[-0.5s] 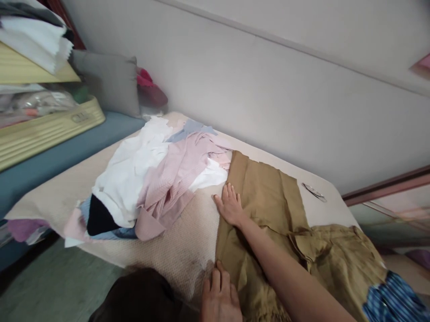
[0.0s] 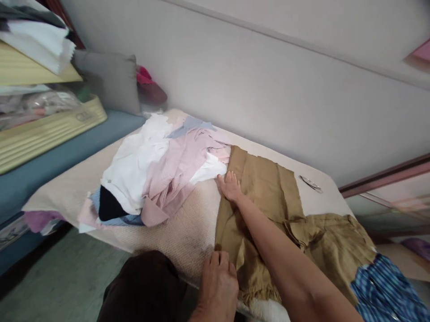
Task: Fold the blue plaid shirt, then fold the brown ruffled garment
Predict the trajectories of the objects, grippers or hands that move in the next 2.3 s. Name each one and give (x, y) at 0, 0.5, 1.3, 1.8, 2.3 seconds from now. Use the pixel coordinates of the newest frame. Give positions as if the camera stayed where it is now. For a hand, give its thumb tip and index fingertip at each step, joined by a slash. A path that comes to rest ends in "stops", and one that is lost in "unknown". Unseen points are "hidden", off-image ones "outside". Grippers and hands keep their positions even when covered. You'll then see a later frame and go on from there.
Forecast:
brown ruffled garment: (259, 224) (266, 226) (272, 236) (274, 236) (263, 231)
left hand: (228, 272)/(231, 272) (218, 282)/(229, 271) (218, 276)/(232, 274) (232, 288)/(241, 283) (239, 279)/(241, 244)
right hand: (217, 179)/(228, 174) (224, 200)/(228, 188) (342, 230)/(337, 233) (342, 193)/(335, 195) unknown

